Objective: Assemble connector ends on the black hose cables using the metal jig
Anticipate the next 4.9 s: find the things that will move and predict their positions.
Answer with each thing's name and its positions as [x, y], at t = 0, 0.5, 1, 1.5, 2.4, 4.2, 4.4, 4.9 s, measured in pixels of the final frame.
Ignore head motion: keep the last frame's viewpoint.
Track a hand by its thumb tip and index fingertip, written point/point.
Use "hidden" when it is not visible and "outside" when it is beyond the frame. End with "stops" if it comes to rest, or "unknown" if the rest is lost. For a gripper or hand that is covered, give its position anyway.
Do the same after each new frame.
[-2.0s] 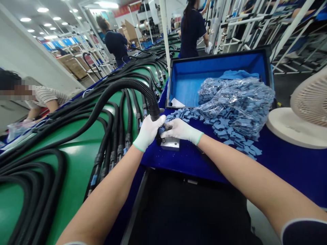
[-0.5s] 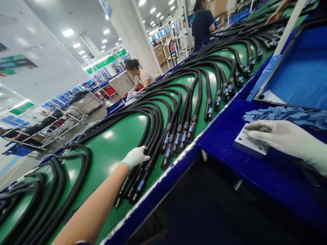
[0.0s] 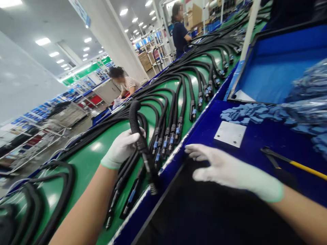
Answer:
black corrugated hose with connector: [134, 109] [157, 125] [152, 118] [154, 116] [159, 115] [165, 126] [163, 126] [165, 118]
yellow and black handled pliers: [291, 167] [291, 167] [268, 159] [243, 155] [238, 161] [282, 162] stops
left hand: [139, 136]/[144, 136] [214, 171]/[226, 172] [228, 145]/[223, 139] [230, 145]/[226, 140] [247, 140]/[244, 132] [255, 187]/[270, 157] [251, 170]/[257, 155] [236, 164]/[234, 165]

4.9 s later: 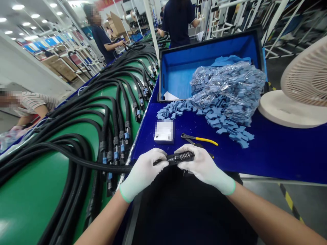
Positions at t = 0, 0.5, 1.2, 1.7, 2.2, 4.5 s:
black corrugated hose with connector: [69, 154] [58, 151] [21, 112] [59, 93] [77, 93] [78, 173]
small blue plastic clip: hidden hidden hidden [180, 115] [163, 122] outside
left hand: [168, 162]/[167, 164] [160, 172]/[164, 173] [141, 131]/[140, 127] [146, 107]/[144, 105] [154, 110]/[152, 108] unknown
right hand: [180, 166]/[176, 155] [179, 164]/[180, 151] [177, 116]/[178, 114] [178, 120]/[181, 117] [165, 126]/[171, 126] [129, 213]/[124, 177]

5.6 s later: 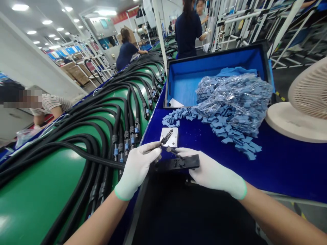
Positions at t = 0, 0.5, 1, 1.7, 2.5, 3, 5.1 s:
black corrugated hose with connector: [77, 149] [78, 148] [79, 146] [81, 142] [90, 141] [90, 149] [100, 114]
yellow and black handled pliers: [176, 153] [177, 156] [182, 152] [180, 154] [204, 150] stops
left hand: [161, 148]/[160, 144] [166, 152]/[166, 147] [173, 143]/[176, 138] [176, 145]/[177, 138] [180, 159]/[186, 154] [181, 167]/[178, 139] [105, 147]/[108, 148]
right hand: [189, 165]/[171, 154] [186, 170]/[179, 167] [191, 166]/[182, 153] [191, 165]/[189, 164] [186, 167]/[180, 144] [187, 171]/[179, 146] [160, 138]/[161, 137]

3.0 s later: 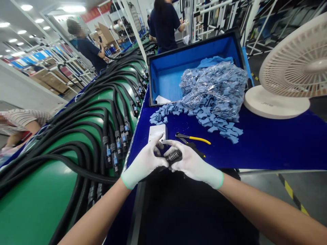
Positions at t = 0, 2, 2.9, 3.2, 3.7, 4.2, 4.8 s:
black corrugated hose with connector: [69, 163] [79, 123] [87, 170] hidden hidden hidden hidden
black corrugated hose with connector: hidden hidden hidden outside [56, 168] [48, 162] [57, 156]
yellow and black handled pliers: [192, 142] [192, 142] [192, 142] [192, 142] [186, 142] [166, 155] [168, 154]
small blue plastic clip: hidden [91, 181] outside hidden hidden hidden hidden
left hand: [169, 163]/[163, 136] [86, 158]/[91, 158] unknown
right hand: [174, 166]/[165, 143] [146, 139]/[148, 137] unknown

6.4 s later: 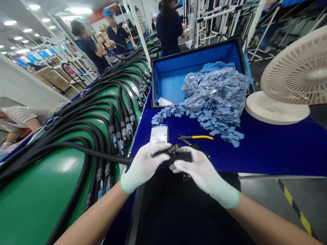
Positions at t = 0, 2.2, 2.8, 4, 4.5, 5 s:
black corrugated hose with connector: [77, 147] hidden [74, 101] [64, 162] hidden hidden
black corrugated hose with connector: hidden hidden hidden outside [54, 160] [60, 157]
small blue plastic clip: hidden [156, 127] [139, 137] hidden hidden hidden
right hand: [175, 165]/[174, 154] [157, 129]/[161, 131] [143, 138]/[153, 137] [116, 225]/[112, 195] [167, 173]/[171, 166] [185, 152]/[186, 148]

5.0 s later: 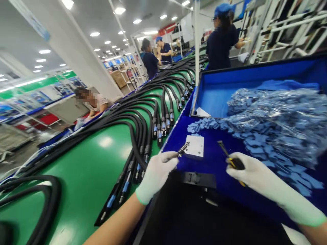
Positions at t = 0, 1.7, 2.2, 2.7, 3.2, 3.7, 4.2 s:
black corrugated hose with connector: [132, 135] hidden hidden [142, 122] [154, 128] [121, 135] [147, 115]

